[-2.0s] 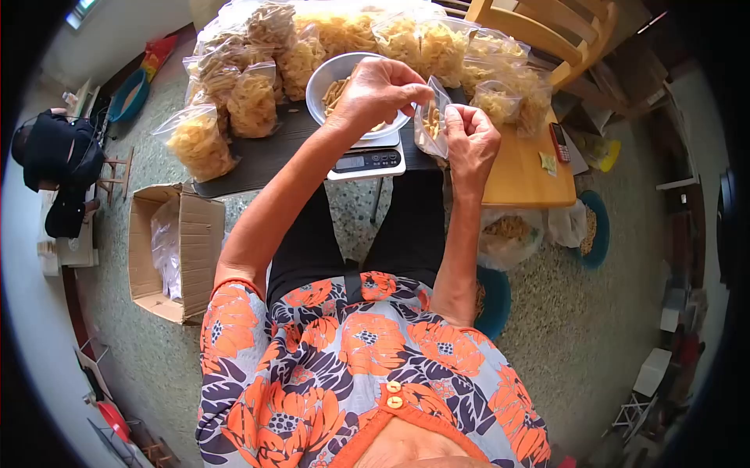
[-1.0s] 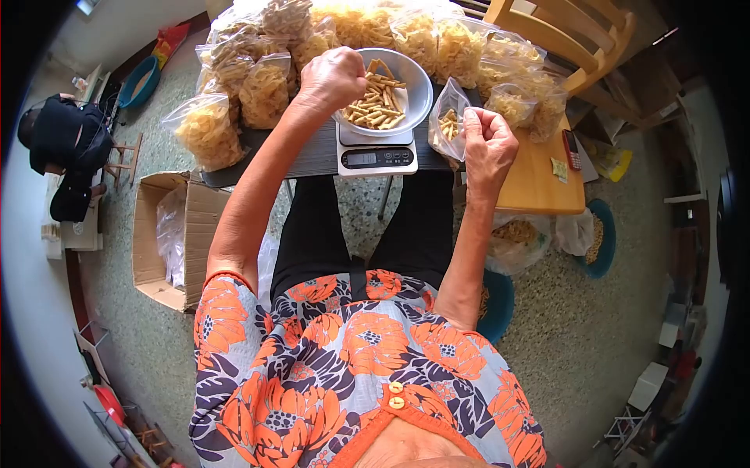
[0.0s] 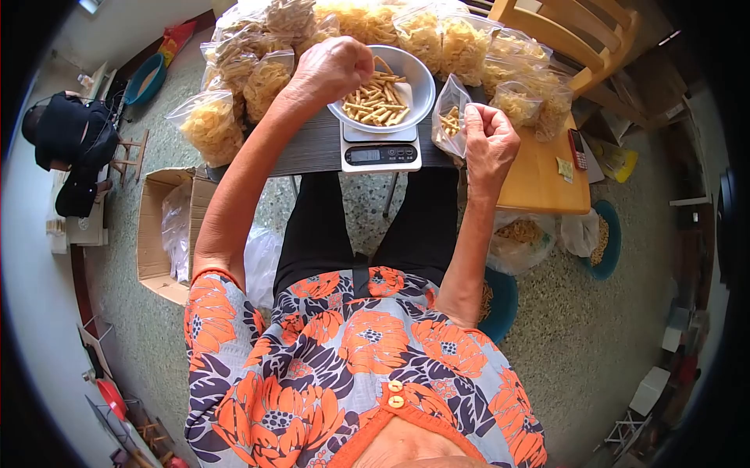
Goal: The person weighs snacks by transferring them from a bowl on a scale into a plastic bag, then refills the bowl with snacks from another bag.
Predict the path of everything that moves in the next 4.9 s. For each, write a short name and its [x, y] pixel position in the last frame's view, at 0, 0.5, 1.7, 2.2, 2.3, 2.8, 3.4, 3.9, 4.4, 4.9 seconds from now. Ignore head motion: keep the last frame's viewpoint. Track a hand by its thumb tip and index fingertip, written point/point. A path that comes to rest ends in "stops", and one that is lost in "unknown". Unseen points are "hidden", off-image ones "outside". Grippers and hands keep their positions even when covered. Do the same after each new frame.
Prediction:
left hand: [365, 73]/[367, 70] [354, 101]/[355, 102] [398, 75]/[397, 70] [377, 102]/[370, 97] [375, 105]/[370, 99] [388, 69]/[387, 74] [413, 75]/[410, 74] [386, 115]/[386, 107] [386, 84]/[392, 78] [452, 94]/[446, 89]

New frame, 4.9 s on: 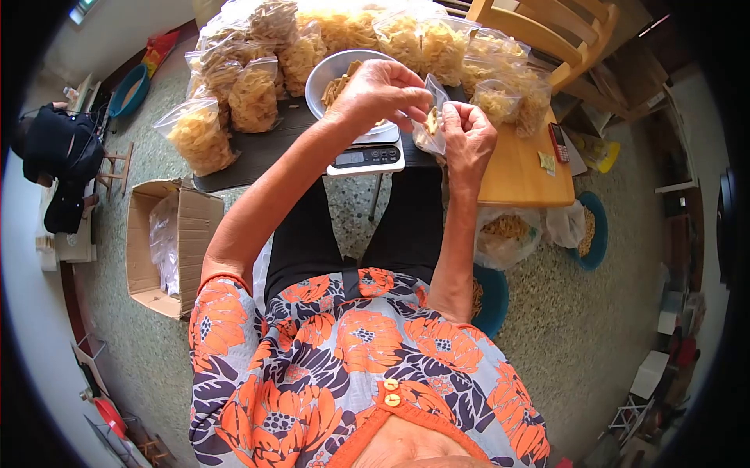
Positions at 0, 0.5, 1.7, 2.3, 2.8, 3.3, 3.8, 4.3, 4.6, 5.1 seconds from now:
left hand: [431, 92]/[425, 88] [345, 90]/[345, 93] [429, 85]/[427, 85] [348, 82]/[347, 81] [348, 79]/[346, 75] [385, 74]/[388, 77] [372, 56]/[371, 59] [345, 92]/[348, 90] [349, 86]/[352, 84] [392, 80]/[394, 83]

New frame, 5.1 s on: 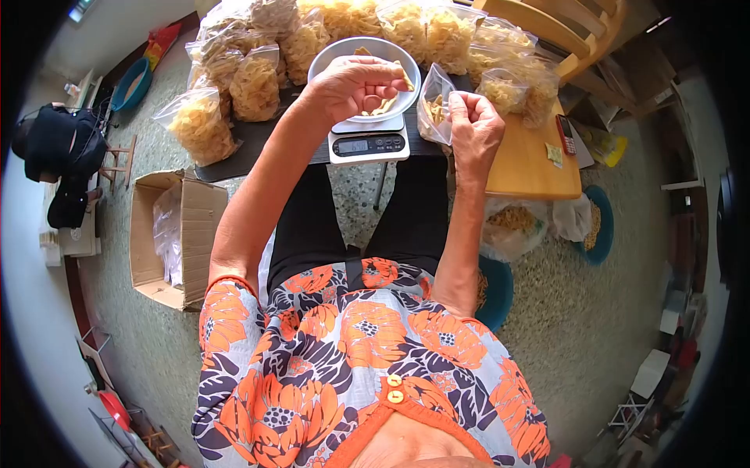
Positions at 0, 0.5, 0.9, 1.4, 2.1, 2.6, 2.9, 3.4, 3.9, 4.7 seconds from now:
left hand: [396, 66]/[398, 70] [374, 49]/[375, 47] [351, 72]/[358, 69] [350, 70]/[358, 65] [423, 74]/[421, 72] [354, 78]/[352, 77] [353, 80]/[349, 81] [365, 82]/[361, 76] [433, 82]/[428, 83] [363, 76]/[366, 78]

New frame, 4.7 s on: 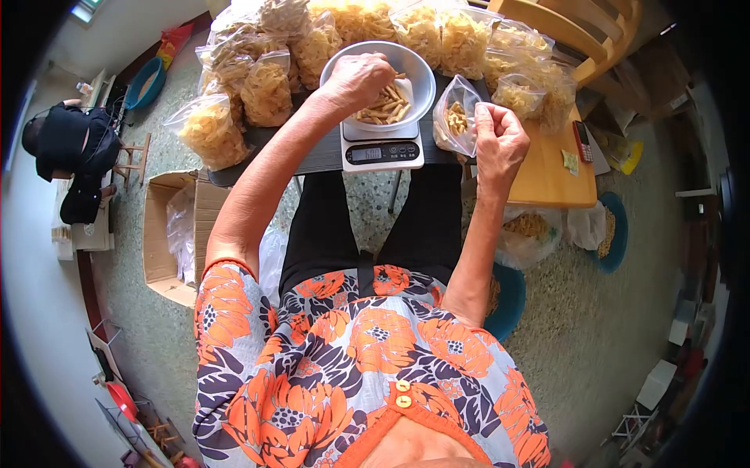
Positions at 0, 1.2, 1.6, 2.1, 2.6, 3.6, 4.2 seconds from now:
left hand: [378, 82]/[382, 84] [394, 53]/[395, 52] [388, 76]/[387, 75] [395, 64]/[394, 58] [441, 73]/[442, 73] [369, 73]/[376, 70] [450, 86]/[448, 86]

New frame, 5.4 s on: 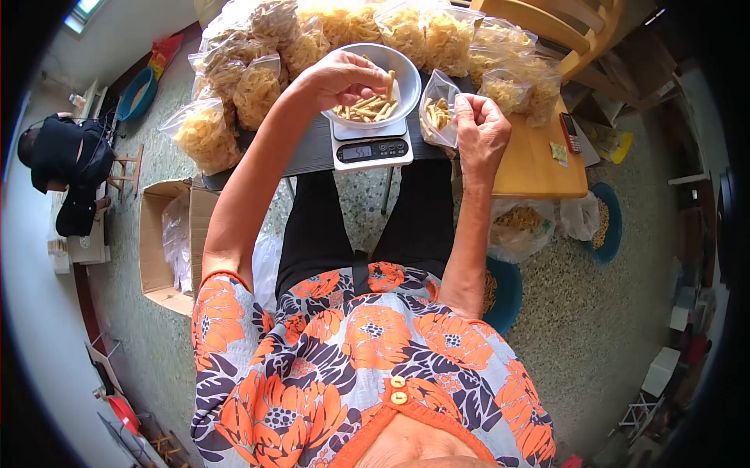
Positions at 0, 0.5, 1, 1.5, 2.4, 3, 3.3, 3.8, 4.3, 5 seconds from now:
yellow snack stick: hidden hidden hidden hidden hidden [378, 77] [403, 78] hidden hidden hidden
left hand: [386, 83]/[382, 88] [385, 78]/[384, 75] [372, 102]/[372, 101] [386, 81]/[385, 80] [364, 109]/[363, 104] [366, 103]/[365, 97] [389, 75]/[384, 73] [444, 102]/[436, 94] [370, 58]/[371, 59] [380, 68]/[376, 63]

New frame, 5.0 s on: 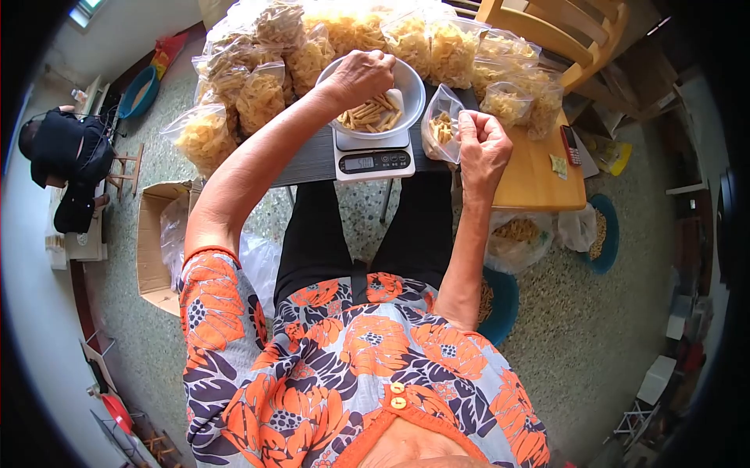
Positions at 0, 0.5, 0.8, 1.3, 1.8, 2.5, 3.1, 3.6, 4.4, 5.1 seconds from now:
left hand: [384, 79]/[380, 74] [403, 86]/[400, 84] [435, 89]/[431, 88] [365, 135]/[366, 121] [359, 148]/[363, 138] [374, 83]/[372, 84] [384, 80]/[385, 77] [443, 111]/[439, 109] [381, 109]/[382, 108] [436, 97]/[434, 97]

